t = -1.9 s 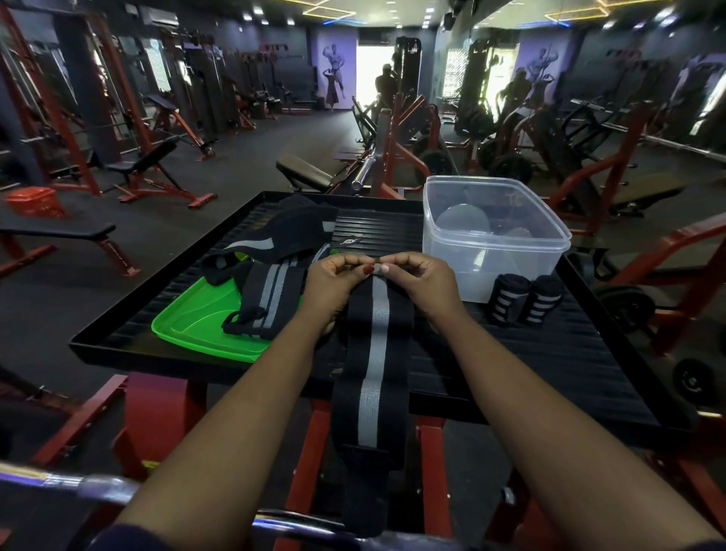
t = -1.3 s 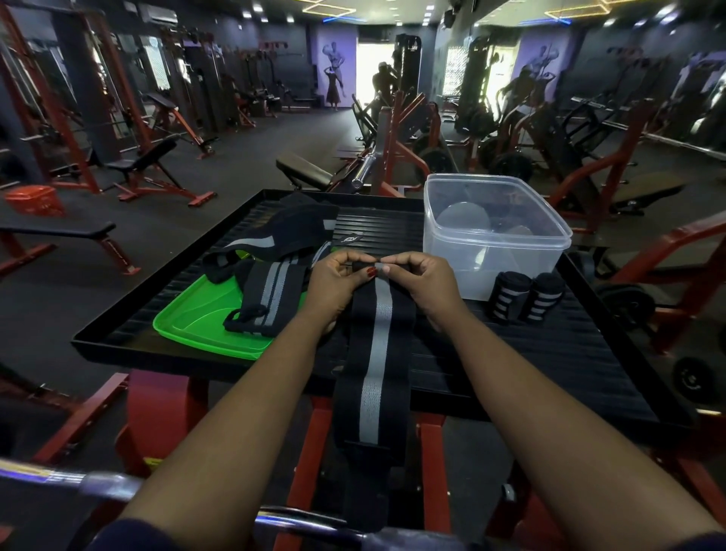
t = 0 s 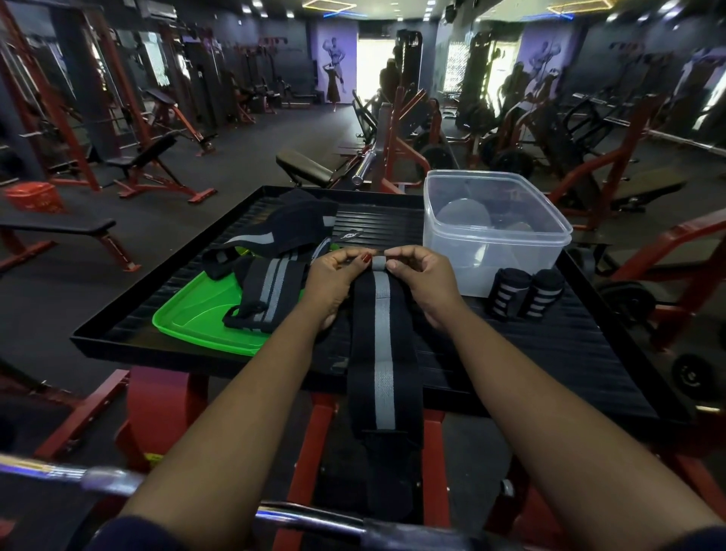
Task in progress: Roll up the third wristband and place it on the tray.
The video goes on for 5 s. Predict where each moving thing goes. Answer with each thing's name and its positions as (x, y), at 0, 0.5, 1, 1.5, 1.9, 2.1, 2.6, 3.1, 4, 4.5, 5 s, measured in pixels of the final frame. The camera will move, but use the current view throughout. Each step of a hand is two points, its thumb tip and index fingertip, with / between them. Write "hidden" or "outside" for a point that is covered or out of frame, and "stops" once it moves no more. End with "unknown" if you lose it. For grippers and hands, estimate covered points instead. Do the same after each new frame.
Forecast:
black wrist wrap with one grey stripe: (383, 364) (383, 364) (385, 362) (399, 360) (386, 356) (386, 354) (400, 355) (368, 354) (370, 355) (374, 353) (366, 344)
left hand: (369, 257)/(374, 253) (373, 265)/(373, 253) (370, 263)/(375, 252) (365, 254)/(379, 251) (352, 258)/(357, 259) (359, 261)/(362, 258) (360, 258)/(375, 258) (359, 262)/(356, 249) (365, 270)/(372, 257) (366, 267)/(366, 248) (368, 266)/(371, 255)
right hand: (386, 265)/(386, 255) (383, 264)/(385, 255) (385, 262)/(385, 252) (398, 254)/(400, 242) (394, 257)/(398, 243) (401, 257)/(398, 246) (397, 256)/(398, 245) (393, 262)/(383, 255) (385, 262)/(385, 259) (386, 267)/(386, 261) (383, 267)/(384, 255)

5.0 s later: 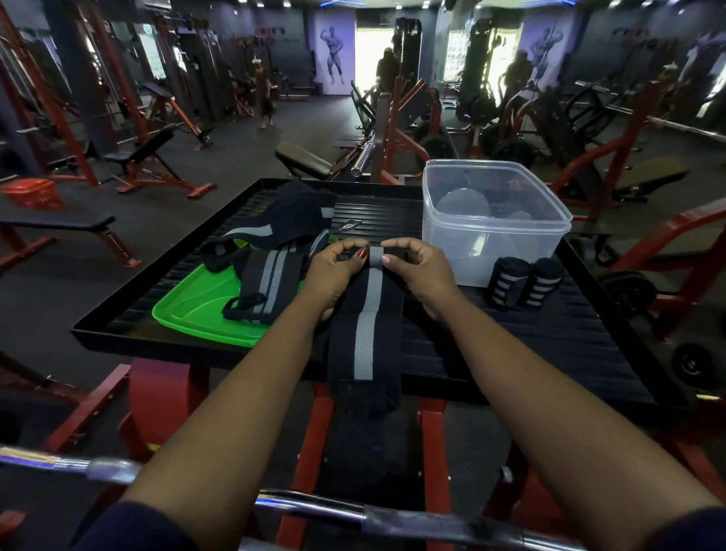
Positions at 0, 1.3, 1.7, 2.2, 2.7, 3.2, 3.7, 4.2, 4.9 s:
black wrist wrap with one grey stripe: (365, 335) (364, 321) (368, 315) (370, 308) (372, 304) (374, 303) (379, 298) (380, 294) (380, 288)

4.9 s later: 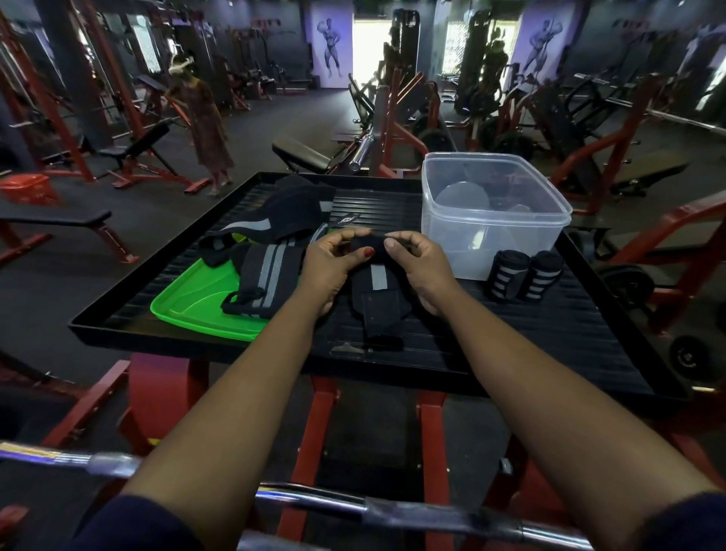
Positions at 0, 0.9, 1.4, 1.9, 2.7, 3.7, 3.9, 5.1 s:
black wrist wrap with one grey stripe: (379, 282) (380, 265) (384, 257) (383, 255) (382, 254) (385, 254) (386, 253) (390, 273)
left hand: (372, 253)/(369, 232) (372, 249)/(371, 231) (370, 249)/(370, 236) (368, 254)/(371, 241) (362, 257)/(364, 247) (383, 277)/(370, 249) (384, 273)/(377, 246) (389, 265)/(390, 257)
right hand: (382, 239)/(383, 239) (382, 241)/(387, 237) (383, 248)/(388, 237) (382, 251)/(386, 238) (372, 268)/(370, 250) (380, 253)/(386, 248) (380, 252)/(389, 249) (410, 244)/(403, 245)

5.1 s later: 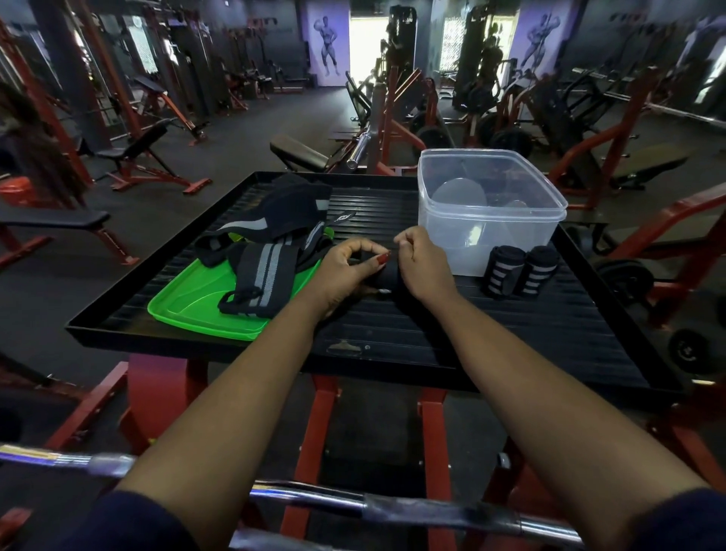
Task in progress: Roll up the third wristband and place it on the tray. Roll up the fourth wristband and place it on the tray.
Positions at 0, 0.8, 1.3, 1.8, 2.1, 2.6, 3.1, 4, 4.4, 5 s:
black wrist wrap with one grey stripe: (387, 270) (432, 268) (471, 259) (474, 254) (471, 263) stops
black wrist wrap with one grey stripe: (272, 214) (272, 214) (272, 214) (272, 214) (272, 214) (272, 214) (270, 209) (300, 205) (351, 227) (377, 261)
left hand: (385, 263)/(386, 255) (425, 285)/(429, 261) (476, 288)/(460, 255) (469, 276)/(456, 252) (416, 262)/(421, 252) (281, 253)/(291, 240) (256, 245)/(258, 255) (279, 222)/(293, 206) (326, 215)/(321, 207) (390, 249)/(380, 268)
right hand: (406, 241)/(399, 242) (454, 225)/(450, 226) (493, 274)/(494, 258) (491, 269)/(490, 260) (431, 260)/(430, 254) (307, 252)/(305, 248) (283, 232)/(280, 232) (310, 188)/(295, 203) (359, 232)/(354, 221) (397, 234)/(377, 253)

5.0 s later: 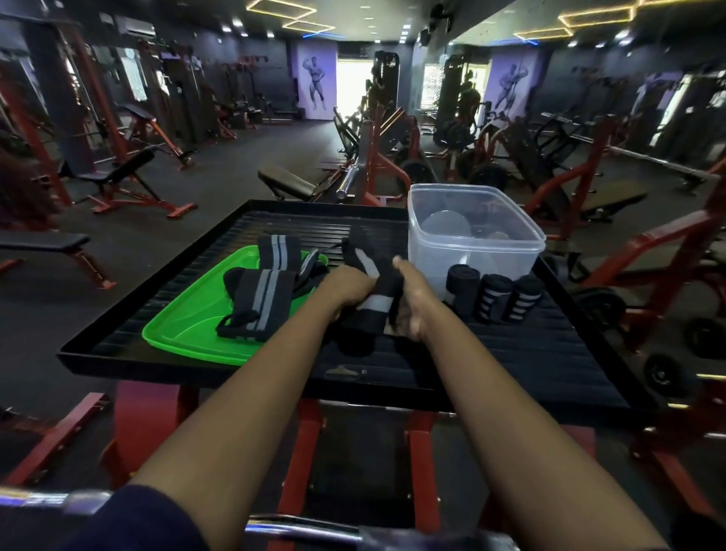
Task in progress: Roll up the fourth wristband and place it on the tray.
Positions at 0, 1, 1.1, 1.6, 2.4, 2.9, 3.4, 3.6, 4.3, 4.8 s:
black wrist wrap with one grey stripe: (372, 289) (379, 275) (375, 277) (342, 284) (353, 299) (357, 301) (361, 311) (357, 297) (363, 359) (364, 360)
left hand: (384, 277)/(374, 295) (373, 262)/(329, 290) (384, 279)/(352, 285) (322, 285)/(345, 271) (354, 253)/(339, 216) (363, 293)/(358, 268) (342, 292)/(341, 281) (327, 292)/(342, 284) (348, 276)/(346, 286) (349, 287)/(351, 286)
right hand: (391, 262)/(372, 280) (369, 299)/(352, 292) (366, 298)/(350, 296) (367, 294)/(362, 255) (375, 304)/(377, 306) (368, 291)/(360, 296) (354, 313)/(354, 317) (365, 306)/(354, 319) (364, 298)/(361, 288) (371, 290)/(365, 273)

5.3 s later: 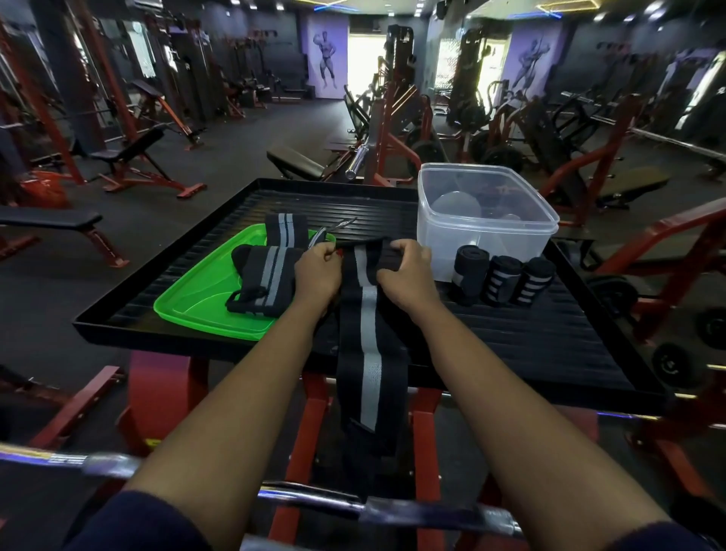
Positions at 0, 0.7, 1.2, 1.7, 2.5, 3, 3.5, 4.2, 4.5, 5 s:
black wrist wrap with one grey stripe: (370, 341) (371, 352) stops
left hand: (336, 253)/(346, 254) (358, 252)/(361, 260) (353, 251)/(364, 251) (350, 256)/(360, 249) (361, 255)/(363, 247) (366, 261)/(367, 250) (346, 261)/(359, 252) (360, 262)/(358, 251) (354, 261)/(357, 252) (361, 258)/(361, 250)
right hand: (383, 274)/(390, 245) (393, 253)/(388, 242) (373, 260)/(376, 254) (383, 252)/(382, 239) (377, 259)/(378, 251) (368, 263)/(380, 254) (369, 258)/(370, 255) (375, 260)/(371, 247) (369, 255)/(366, 253) (366, 256)/(370, 250)

